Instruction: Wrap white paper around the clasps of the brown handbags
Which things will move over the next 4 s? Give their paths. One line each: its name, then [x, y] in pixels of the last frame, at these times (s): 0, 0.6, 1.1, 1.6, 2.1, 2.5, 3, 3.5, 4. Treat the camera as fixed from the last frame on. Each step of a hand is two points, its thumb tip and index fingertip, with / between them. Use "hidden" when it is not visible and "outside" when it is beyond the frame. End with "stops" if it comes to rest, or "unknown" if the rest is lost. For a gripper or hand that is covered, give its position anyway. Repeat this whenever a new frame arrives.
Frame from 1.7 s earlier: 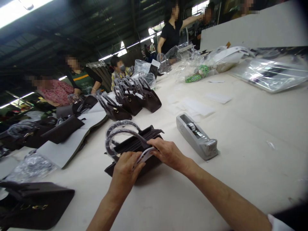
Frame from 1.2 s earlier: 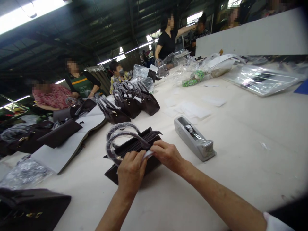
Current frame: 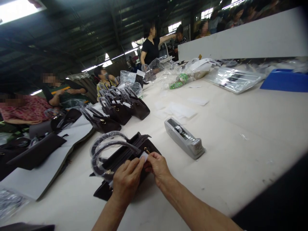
piece of clear tape: hidden hidden hidden hidden hidden hidden [196, 142] [180, 162] [144, 161]
left hand: [139, 166]/[145, 158] [142, 169]/[145, 161] [139, 163]/[138, 160] stops
right hand: [146, 156]/[148, 159] [146, 157]/[147, 159] [148, 154]/[146, 160] [147, 157]/[146, 161] [183, 139]/[180, 139] [191, 137]/[196, 139] [200, 144]/[205, 147] [181, 163]/[184, 166] [145, 162]/[148, 165]

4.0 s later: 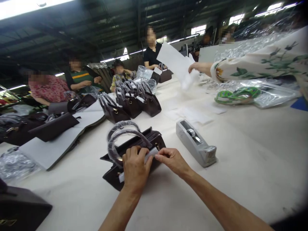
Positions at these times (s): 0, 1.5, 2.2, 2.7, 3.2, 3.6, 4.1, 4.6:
brown handbag with plastic-wrapped handles: [134, 154] [141, 152] [142, 150] [140, 152] [140, 153] [135, 157] [130, 157] [130, 158]
white paper strip: [151, 155] [154, 151] [154, 151] [153, 151] [148, 158] [140, 167] [130, 173] [127, 174]
left hand: [150, 156]/[148, 153] [155, 151]/[148, 151] [149, 160]/[154, 150] [146, 159]/[153, 149] [142, 171]/[143, 158] [125, 176]/[125, 169] [130, 185]/[125, 174] [123, 178]/[120, 175]
right hand: [156, 157]/[158, 160] [160, 153]/[158, 156] [159, 153]/[157, 154] [157, 152]/[156, 155] [156, 151]/[157, 158] [156, 165]/[155, 160] [139, 169]/[138, 169] [133, 168]/[132, 168]

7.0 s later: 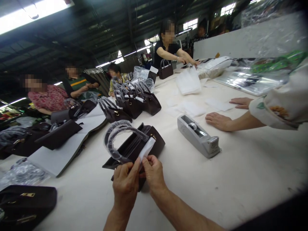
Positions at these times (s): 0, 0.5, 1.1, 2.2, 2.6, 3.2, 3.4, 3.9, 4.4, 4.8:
white paper strip: [146, 150] [147, 151] [144, 154] [142, 158] [142, 156] [142, 154] [142, 155] [146, 153] [142, 153] [142, 152]
left hand: [137, 168]/[140, 158] [138, 170]/[141, 161] [135, 175]/[139, 167] [131, 174]/[129, 169] [130, 171]/[125, 168] [129, 169]/[131, 159] [130, 169]/[131, 160] [132, 169]/[133, 164] [133, 164]/[133, 160] [134, 163]/[133, 159]
right hand: [143, 156]/[143, 161] [145, 158]/[147, 161] [140, 165]/[143, 162] [137, 166]/[141, 164] [137, 165]/[140, 164] [135, 164]/[138, 163] [135, 165]/[139, 164] [139, 168]/[140, 164] [215, 129]/[215, 132] [210, 135]/[216, 136]

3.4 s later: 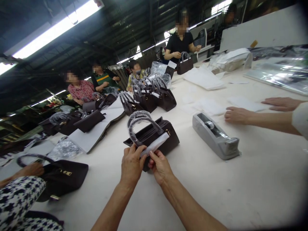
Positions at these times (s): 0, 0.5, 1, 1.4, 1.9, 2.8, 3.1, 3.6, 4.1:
piece of clear tape: hidden hidden hidden hidden [232, 145] [148, 152] [148, 151] [151, 153] hidden
left hand: [144, 155]/[146, 147] [146, 155]/[147, 151] [147, 151]/[147, 148] [148, 150]/[147, 147] [148, 150]/[147, 147] [147, 153]/[148, 149] [147, 153]/[148, 148] [148, 150]/[149, 148] [148, 149]/[149, 149]
right hand: [150, 151]/[152, 152] [152, 154]/[153, 152] [235, 128]/[235, 132] [228, 134]/[235, 136] [235, 149]/[246, 154] [150, 153]/[154, 158] [151, 152]/[154, 157] [151, 155]/[153, 155] [152, 154]/[153, 152]

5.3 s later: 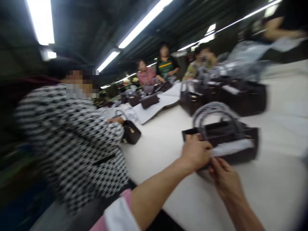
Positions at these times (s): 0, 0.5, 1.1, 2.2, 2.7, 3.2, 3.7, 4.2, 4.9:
brown handbag with plastic-wrapped handles: [222, 141] [219, 142] [214, 143] [216, 138] [216, 134] [214, 133] [217, 136] stops
white paper strip: [230, 148] [229, 148] [227, 148] [232, 145] [229, 142] [232, 141] [238, 140] [239, 140] [237, 143]

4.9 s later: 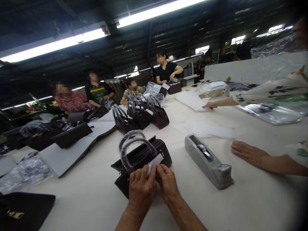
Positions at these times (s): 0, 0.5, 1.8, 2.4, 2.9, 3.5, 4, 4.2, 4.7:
piece of clear tape: hidden hidden hidden hidden [229, 167] [233, 179] [162, 169] [158, 165] [158, 162]
left hand: [153, 175]/[156, 166] [150, 165]/[149, 163] [154, 164]/[152, 158] [155, 164]/[151, 164] [154, 164]/[151, 165] [155, 165]/[152, 165] [153, 166]/[152, 166] [154, 165]/[152, 167] [154, 166]/[156, 161]
right hand: [157, 166]/[156, 169] [156, 162]/[153, 166] [187, 169]/[183, 167] [226, 160]/[231, 166] [234, 170]/[240, 174] [233, 182]/[243, 187] [164, 170]/[165, 173] [159, 166]/[161, 170] [157, 164]/[159, 169]

